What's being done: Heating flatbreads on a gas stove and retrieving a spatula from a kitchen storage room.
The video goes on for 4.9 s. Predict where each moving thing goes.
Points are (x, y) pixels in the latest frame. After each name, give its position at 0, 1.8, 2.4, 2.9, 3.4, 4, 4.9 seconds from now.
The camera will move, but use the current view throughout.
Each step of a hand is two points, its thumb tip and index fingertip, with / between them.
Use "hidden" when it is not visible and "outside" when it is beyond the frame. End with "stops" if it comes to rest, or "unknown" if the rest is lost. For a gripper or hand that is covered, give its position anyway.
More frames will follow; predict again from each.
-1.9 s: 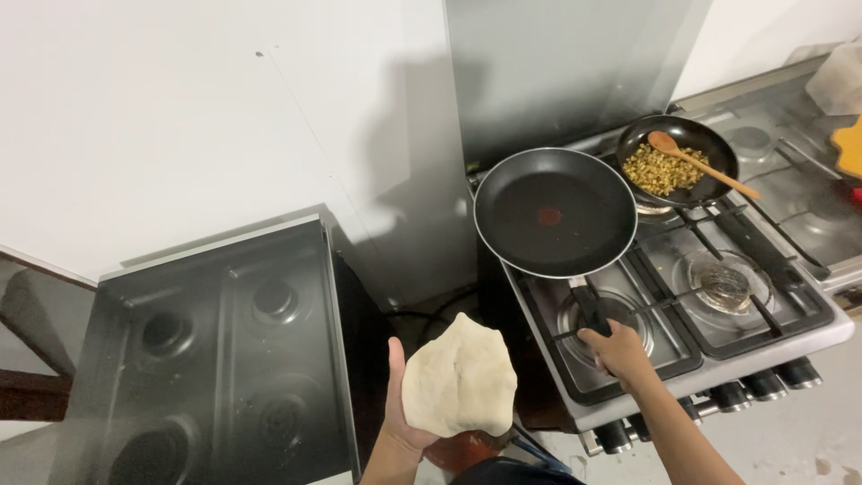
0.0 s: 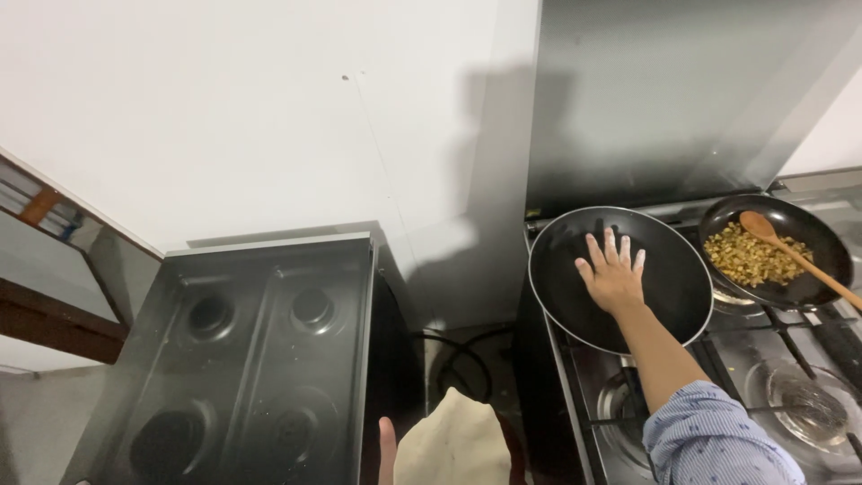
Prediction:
round raw flatbread: (454, 447) hidden (474, 445) (525, 406) (572, 419) (645, 246) (617, 282)
right hand: (579, 262)/(591, 234) (581, 261)/(595, 234) (533, 346)/(498, 357) (591, 395)/(573, 392) (654, 403)/(632, 403) (702, 243)/(692, 244) (639, 282)/(626, 257)

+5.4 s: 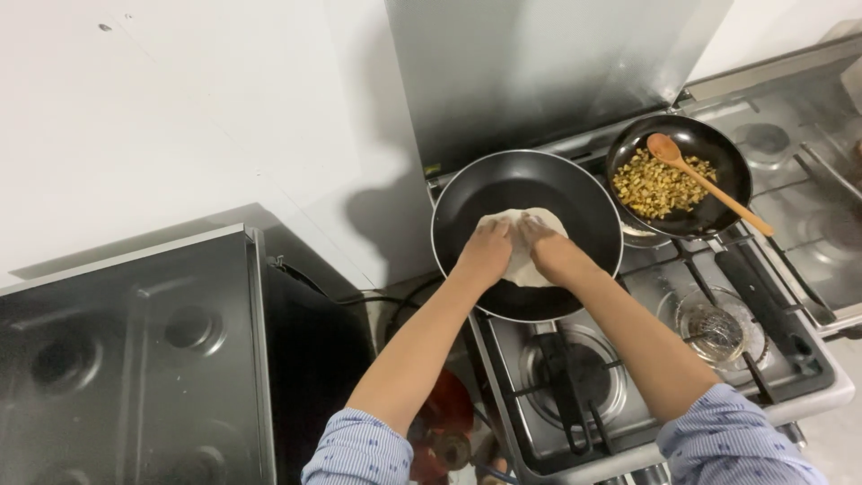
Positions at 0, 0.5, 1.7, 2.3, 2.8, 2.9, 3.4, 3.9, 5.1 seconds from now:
left hand: (504, 247)/(510, 232) (506, 235)/(512, 211) (490, 281)/(502, 280) (486, 286)/(499, 289) (496, 272)/(508, 268) (501, 267)/(518, 251) (508, 280)/(513, 254) (504, 282)/(513, 258) (520, 283)/(510, 242)
right hand: (538, 247)/(522, 221) (547, 236)/(534, 207) (547, 251)/(523, 229) (560, 282)/(528, 273) (564, 269)/(544, 258) (558, 269)/(533, 250) (555, 266)/(531, 245) (549, 270)/(524, 251) (544, 257)/(538, 226)

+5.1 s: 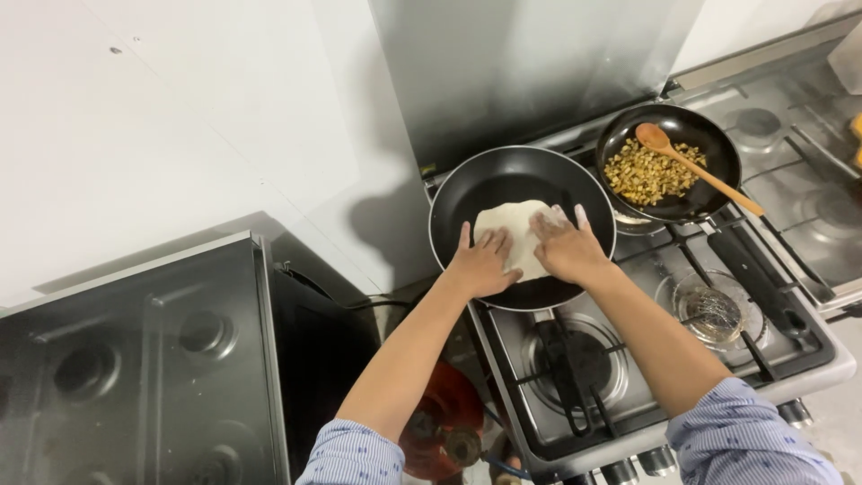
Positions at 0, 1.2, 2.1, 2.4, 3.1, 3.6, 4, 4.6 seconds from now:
left hand: (519, 272)/(507, 234) (514, 228)/(509, 194) (498, 270)/(490, 248) (490, 260)/(482, 237) outside/(390, 434) outside/(401, 472) outside outside
right hand: (541, 246)/(534, 216) (541, 221)/(537, 202) (575, 271)/(561, 262) (592, 266)/(571, 240) (565, 446)/(556, 403) outside outside outside

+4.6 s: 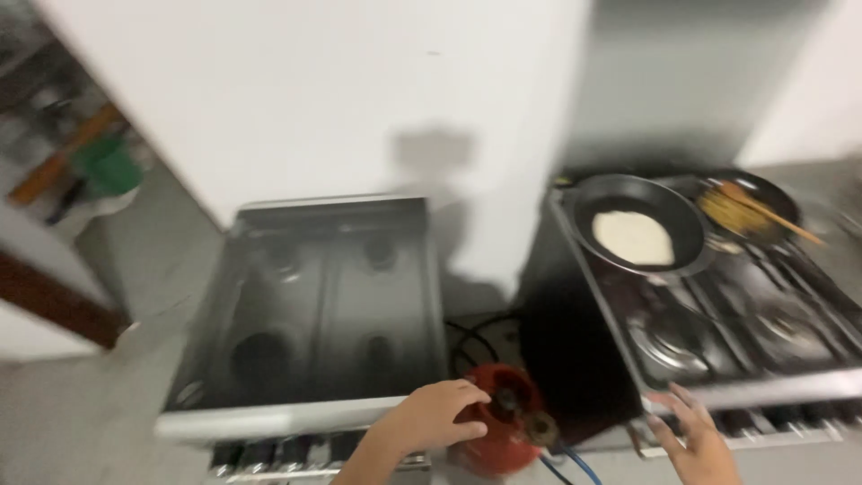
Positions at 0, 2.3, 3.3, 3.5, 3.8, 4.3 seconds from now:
left hand: (482, 430)/(486, 403) outside outside outside outside outside
right hand: (651, 420)/(650, 391) outside outside outside (60, 198)/(51, 183) (84, 140)/(88, 134)

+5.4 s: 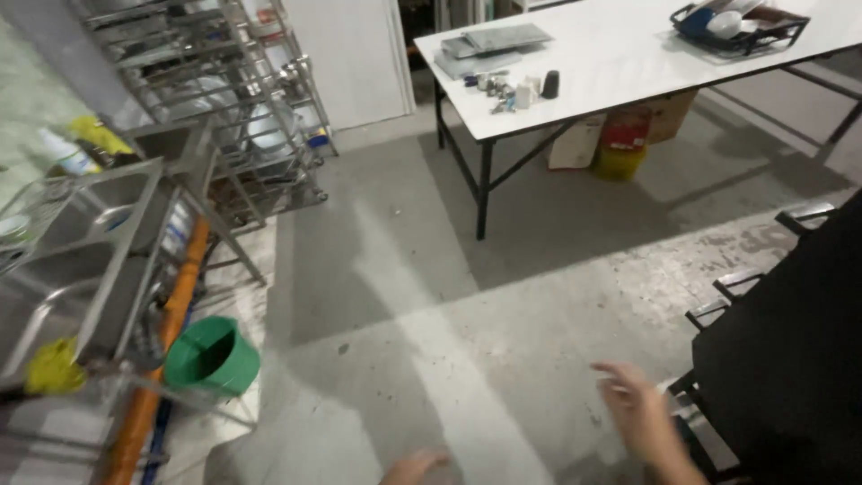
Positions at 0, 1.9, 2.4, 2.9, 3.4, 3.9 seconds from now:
left hand: (444, 473)/(444, 458) (566, 173)/(568, 176) unknown
right hand: (605, 386)/(601, 370) (678, 242)/(680, 240) (643, 302)/(647, 306) (541, 461)/(555, 470) outside outside

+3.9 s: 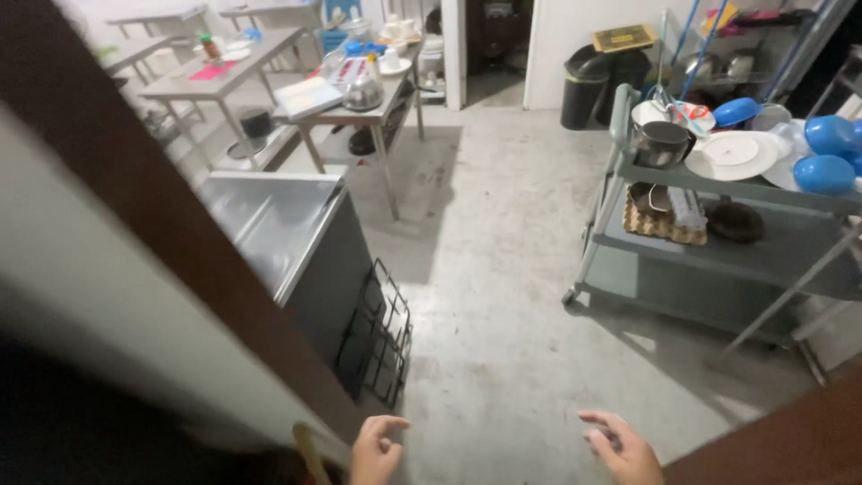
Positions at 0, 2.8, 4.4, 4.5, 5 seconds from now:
left hand: (393, 445)/(404, 425) (504, 95)/(509, 92) (472, 40)/(471, 43) stops
right hand: (593, 432)/(586, 418) (620, 131)/(621, 133) (497, 26)/(495, 31) (489, 27)/(488, 33) (483, 46)/(483, 49)

